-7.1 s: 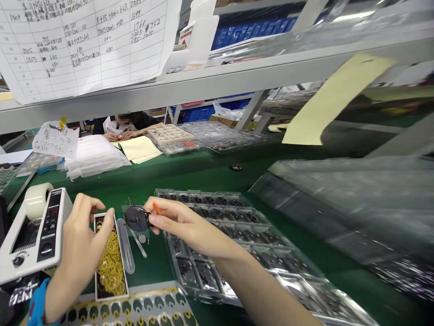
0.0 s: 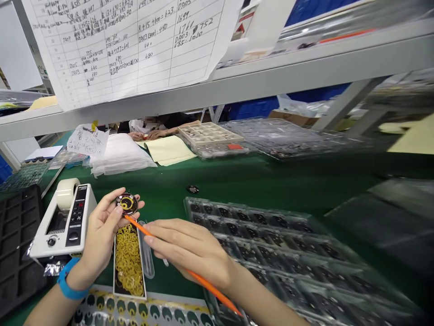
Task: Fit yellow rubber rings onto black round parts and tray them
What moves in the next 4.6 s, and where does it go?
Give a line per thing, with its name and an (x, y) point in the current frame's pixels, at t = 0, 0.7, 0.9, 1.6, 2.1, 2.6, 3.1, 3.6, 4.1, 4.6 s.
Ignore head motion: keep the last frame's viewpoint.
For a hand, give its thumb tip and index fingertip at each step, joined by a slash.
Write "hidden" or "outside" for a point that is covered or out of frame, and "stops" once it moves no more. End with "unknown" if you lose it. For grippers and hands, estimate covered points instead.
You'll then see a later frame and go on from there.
orange plastic stick: (183, 266) (152, 247) (198, 242) (235, 236) (165, 233) (176, 220) (137, 232) (242, 225) (240, 230) (184, 210)
black round part: (127, 204) (138, 207) (135, 209) (138, 223) (142, 221) (146, 219) (117, 202) (145, 220) stops
left hand: (125, 204)/(125, 190) (141, 211)/(137, 195) (141, 211)/(136, 198) (150, 223)/(143, 217) (149, 230)/(148, 209) (151, 232)/(152, 208) (124, 212)/(119, 188) (151, 225)/(149, 210) (147, 220)/(147, 206) (146, 227)/(147, 204)
right hand: (159, 248)/(145, 244) (146, 230)/(137, 222) (162, 223)/(152, 222) (193, 215)/(179, 219) (155, 221)/(150, 224) (158, 226)/(159, 233) (144, 237)/(141, 237) (251, 228)/(242, 230) (244, 230)/(234, 235) (156, 216)/(160, 227)

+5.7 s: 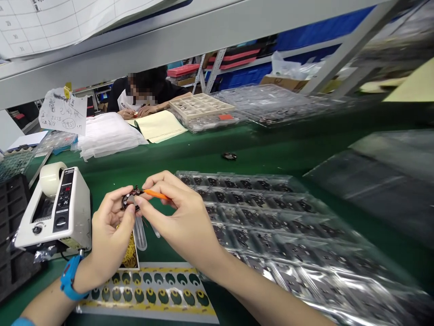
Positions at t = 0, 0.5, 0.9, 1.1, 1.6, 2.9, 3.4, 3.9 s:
orange plastic stick: (157, 195) (153, 190) (143, 209) (185, 251) (167, 228) (158, 226) (172, 227) (164, 245)
black round part: (132, 198) (130, 198) (129, 199) (122, 199) (129, 206) (128, 206) (121, 215) (123, 216)
left hand: (135, 204)/(133, 190) (131, 199)/(127, 192) (131, 199)/(133, 200) (126, 196)/(121, 200) (140, 208)/(132, 199) (134, 210)/(133, 201) (128, 210)/(123, 211) (129, 216)/(125, 215)
right hand: (142, 196)/(146, 207) (138, 194)/(143, 194) (144, 197)/(140, 199) (152, 214)/(141, 216) (145, 207)/(134, 206) (140, 205)/(135, 205) (147, 200)/(144, 205) (139, 211)/(144, 225)

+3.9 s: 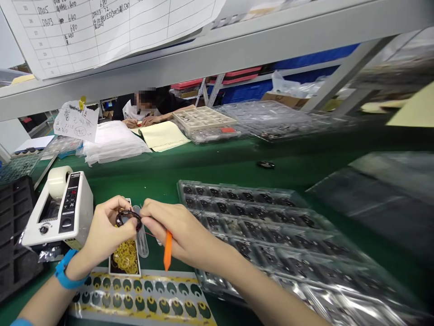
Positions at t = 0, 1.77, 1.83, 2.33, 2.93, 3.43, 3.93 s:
orange plastic stick: (168, 248) hidden (235, 211) (200, 194) (174, 205) (170, 203) (172, 201)
black round part: (129, 219) hidden (181, 178) (162, 191) (147, 215) (149, 213) (149, 208)
piece of clear tape: hidden (47, 260) (45, 261) (81, 245) (145, 217) (149, 219) (150, 219)
left hand: (135, 220)/(131, 218) (47, 257)/(55, 263) (46, 258)/(51, 269) (74, 237)/(71, 257) (141, 216)/(136, 234) (141, 211)/(136, 229) (127, 201)/(120, 210)

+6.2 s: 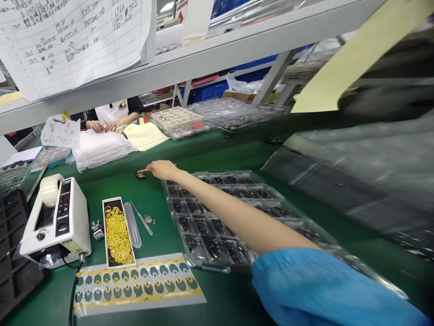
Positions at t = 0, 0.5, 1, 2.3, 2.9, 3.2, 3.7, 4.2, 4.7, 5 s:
orange plastic stick: (146, 169) (145, 172) hidden (165, 193) (194, 191) (187, 208) (149, 204) (129, 207) (217, 224) (238, 221)
black round part: (140, 175) (142, 177) (179, 161) stops
black round part: hidden hidden (109, 188) (121, 192) (121, 196) (120, 198) (129, 201) (95, 182) (116, 190) (128, 196)
right hand: (146, 173)/(147, 170) (133, 167)/(136, 167) unknown

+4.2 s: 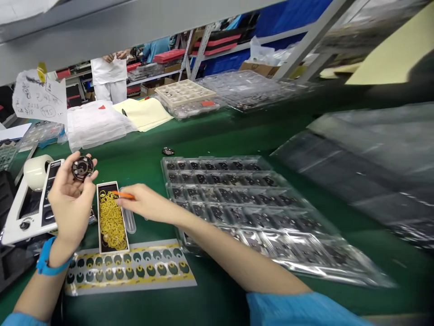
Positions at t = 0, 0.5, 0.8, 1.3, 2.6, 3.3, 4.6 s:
orange plastic stick: (123, 195) (216, 210) (238, 207) (167, 170) (144, 177) (160, 206) (163, 197)
black round part: (82, 168) (108, 176) (122, 183) (128, 187) (124, 188) (121, 188) (120, 198)
left hand: (97, 175)/(84, 155) (118, 182)/(107, 162) (133, 188)/(123, 171) (130, 192)/(130, 171) (128, 187)/(124, 180) (128, 191)/(117, 194) (125, 192)/(119, 192)
right hand: (122, 199)/(130, 205) (224, 207)/(215, 211) (231, 209)/(220, 214) (137, 181)/(144, 193) (129, 184)/(137, 193) (136, 193)/(125, 197) (140, 182)/(135, 187)

